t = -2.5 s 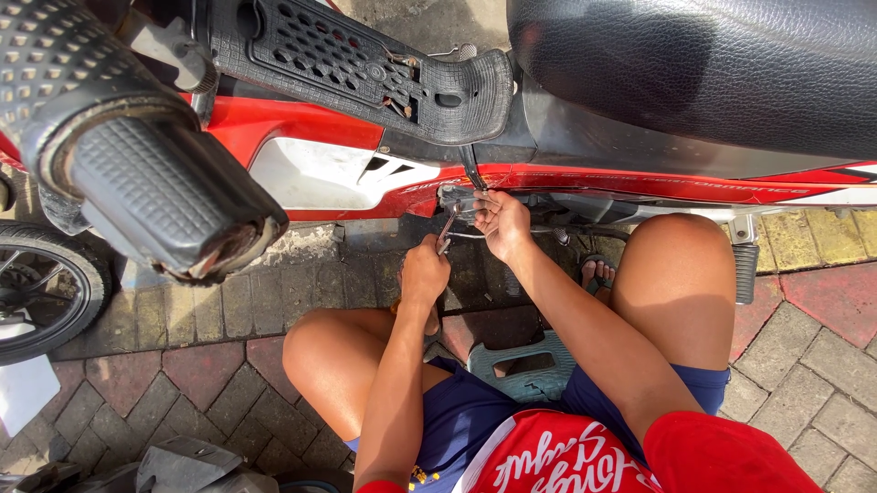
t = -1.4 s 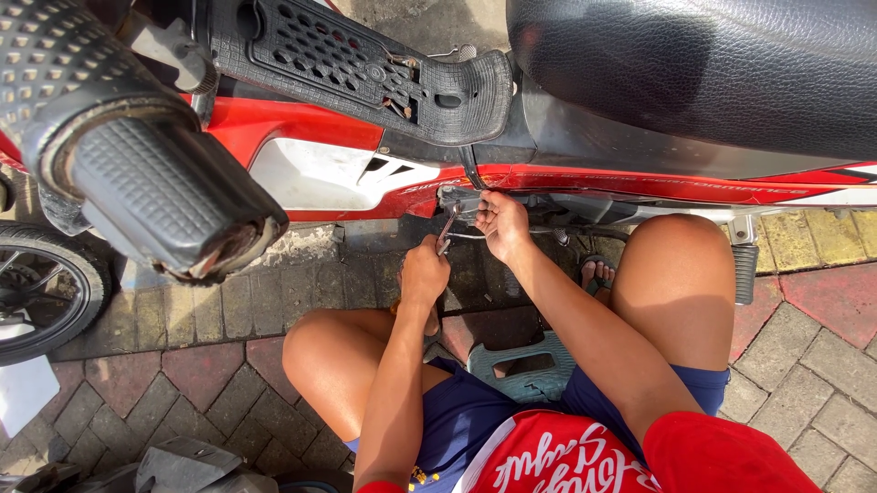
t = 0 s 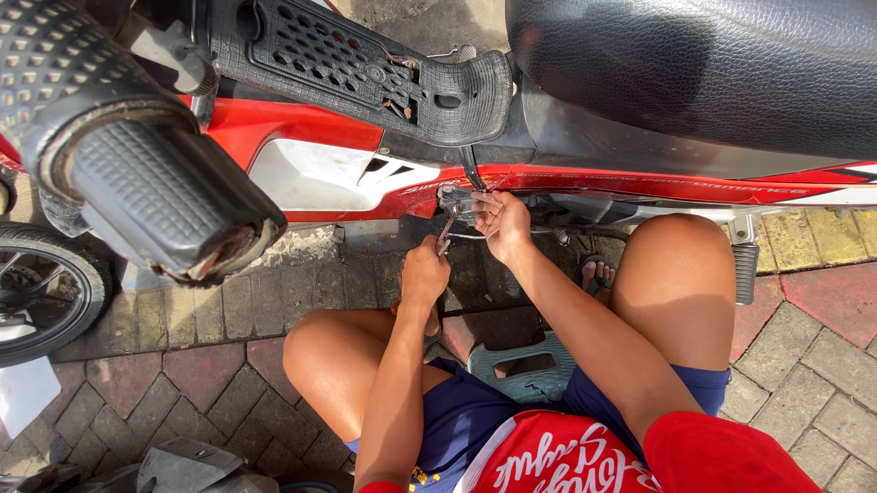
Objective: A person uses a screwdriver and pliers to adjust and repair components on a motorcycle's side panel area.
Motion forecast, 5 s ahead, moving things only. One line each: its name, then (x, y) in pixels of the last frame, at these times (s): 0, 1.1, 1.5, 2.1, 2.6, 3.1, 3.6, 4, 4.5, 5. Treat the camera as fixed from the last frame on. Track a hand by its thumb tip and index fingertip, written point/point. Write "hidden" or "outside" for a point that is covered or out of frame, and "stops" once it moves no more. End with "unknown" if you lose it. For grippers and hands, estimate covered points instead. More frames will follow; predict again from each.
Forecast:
right hand: (495, 190)/(474, 194) (481, 193)/(482, 197) (485, 191)/(476, 195) (490, 192)/(476, 197) (485, 192)/(477, 196) (479, 191)/(478, 195) (481, 193)/(483, 198) (476, 194)/(484, 198) (489, 193)/(474, 197) (474, 200)/(482, 203)

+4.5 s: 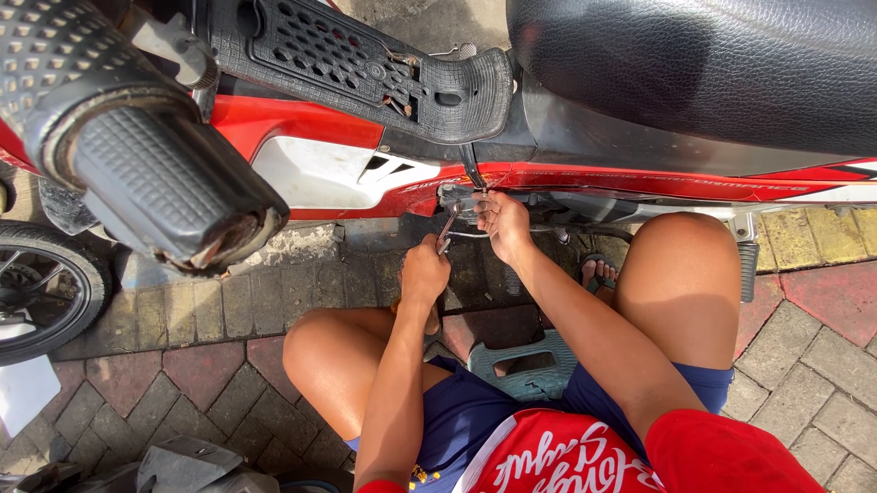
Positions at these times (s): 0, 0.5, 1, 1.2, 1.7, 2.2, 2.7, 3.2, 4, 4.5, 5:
silver wrench: (445, 230) (445, 231) (450, 230) (452, 228) (424, 225) (426, 224) (429, 237) (409, 246) (469, 233) (483, 235) (478, 238)
yellow-handled screwdriver: hidden hidden hidden hidden (444, 305) (445, 307) (440, 319) (435, 331) hidden hidden hidden
left hand: (437, 245)/(442, 248) (437, 245)/(442, 248) (440, 245)/(444, 248) (443, 243)/(448, 246) (433, 240)/(441, 244) (436, 238)/(436, 239) (435, 255)/(439, 254) (418, 262)/(423, 260) (469, 248)/(473, 248) (479, 250)/(477, 249) (466, 255)/(466, 250)
right hand: (489, 191)/(475, 195) (475, 198)/(482, 201) (479, 211)/(484, 208) (488, 212)/(489, 217) (484, 226)/(485, 219) (479, 213)/(477, 212) (480, 200)/(471, 205) (492, 171)/(481, 170) (492, 204)/(482, 208) (507, 216)/(500, 227) (493, 217)/(500, 228)

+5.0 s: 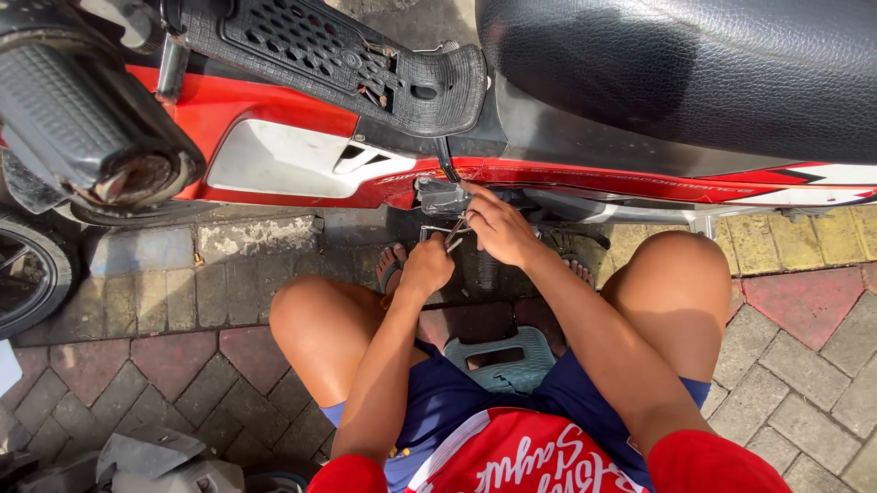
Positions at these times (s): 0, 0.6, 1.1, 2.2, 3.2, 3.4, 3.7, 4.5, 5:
silver wrench: (455, 234) (459, 238) (453, 230) (444, 209) stops
left hand: (442, 251)/(443, 246) (451, 250)/(450, 250) (438, 242)/(449, 248) (434, 233)/(440, 234) stops
right hand: (467, 212)/(473, 224) (470, 229)/(475, 233) (515, 221)/(510, 209) (522, 218)/(519, 208) (501, 253)/(500, 255) (496, 259)/(495, 258) (496, 251)/(492, 248) stops

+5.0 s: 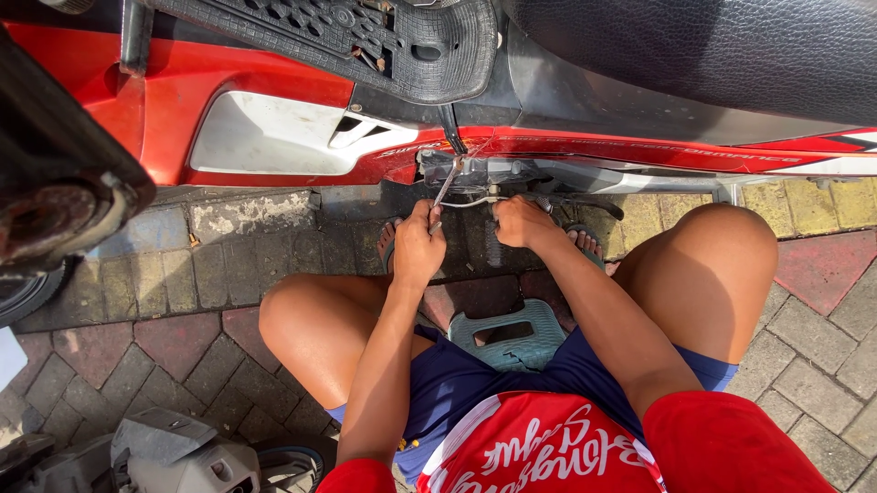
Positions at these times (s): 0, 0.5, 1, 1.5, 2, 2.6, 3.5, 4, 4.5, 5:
silver wrench: (444, 189) (444, 189) (445, 190) (452, 209) (448, 217) (446, 216) (447, 216) (459, 216) (445, 198) (430, 193)
yellow-handled screwdriver: hidden hidden hidden hidden (386, 284) (385, 284) (386, 283) (430, 286) (457, 280) (476, 279)
left hand: (432, 212)/(437, 213) (433, 212)/(437, 213) (434, 213)/(439, 214) (441, 220)/(445, 227) (435, 226)/(438, 229) (435, 226)/(436, 230) (436, 227)/(438, 231) (441, 226)/(455, 234) (452, 223)/(460, 228) (446, 215)/(452, 216)
right hand: (500, 230)/(500, 227) (503, 224)/(505, 222) (512, 225)/(519, 230) (509, 231)/(513, 232) (534, 262)/(544, 266) (515, 270)/(521, 272) (523, 271)/(534, 271) (512, 296)/(520, 284) (472, 223)/(473, 210) (475, 223)/(467, 212)

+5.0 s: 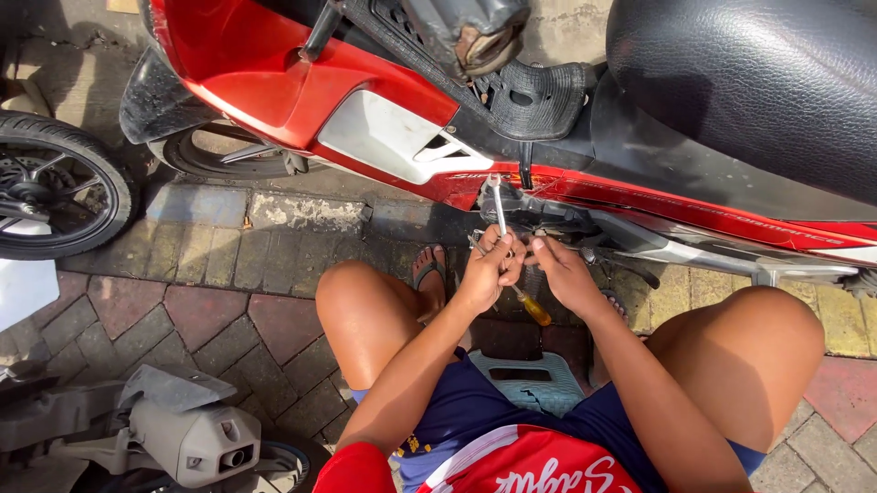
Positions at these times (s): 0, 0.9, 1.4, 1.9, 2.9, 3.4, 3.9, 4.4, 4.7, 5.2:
silver wrench: (499, 212) (354, 205) (333, 204) (301, 177) (332, 200) hidden hidden hidden hidden (309, 221)
yellow-handled screwdriver: (522, 297) (453, 277) (408, 202) (293, 165) (273, 160) (261, 156) (253, 150) (251, 150) (262, 151) (270, 149)
left hand: (508, 234)/(513, 237) (351, 203)/(323, 158) (333, 155)/(356, 162) (319, 167)/(351, 143) (297, 176)/(338, 137) (274, 208)/(301, 174) (275, 289)/(295, 263) (261, 301)/(276, 279) (239, 311)/(253, 291) (255, 246)/(270, 234)
right hand: (536, 243)/(527, 236) (459, 314)/(450, 324) (415, 242)/(386, 242) (310, 199)/(287, 218) (270, 181)/(249, 196) (258, 168)/(235, 184) (263, 159)/(224, 170) (257, 151)/(230, 157) (258, 149)/(237, 161) (263, 151)/(244, 162)

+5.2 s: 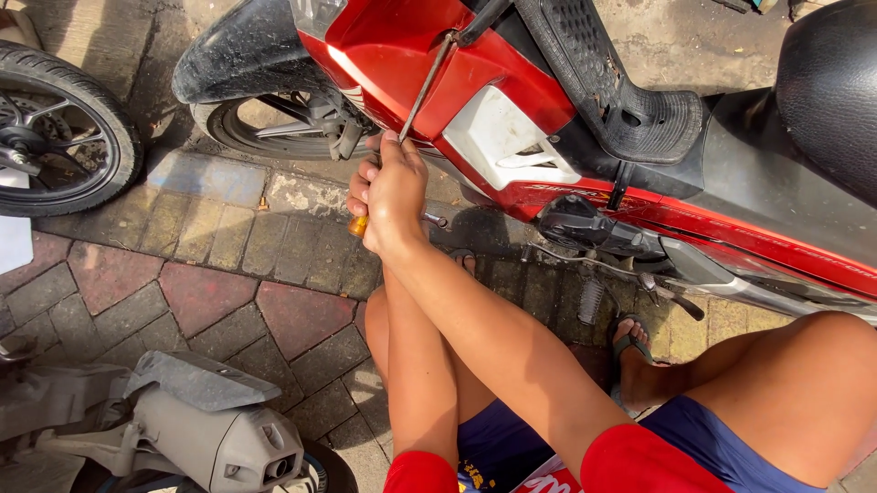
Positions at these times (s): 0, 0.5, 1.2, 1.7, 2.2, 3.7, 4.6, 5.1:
silver wrench: (433, 219) (409, 233) (369, 255) (361, 256) (360, 252) (367, 259) stops
left hand: (377, 239)/(383, 227) (370, 239)/(379, 231) (362, 227)/(372, 228) (348, 225)/(374, 242) (354, 222)/(366, 229) (354, 219)/(378, 246) stops
right hand: (393, 135)/(373, 144) (405, 141)/(384, 149) (394, 196)/(376, 158) (386, 193)/(376, 156) (382, 208)/(373, 158) (375, 204)/(374, 176) (384, 209)/(370, 163) (379, 202)/(369, 169)

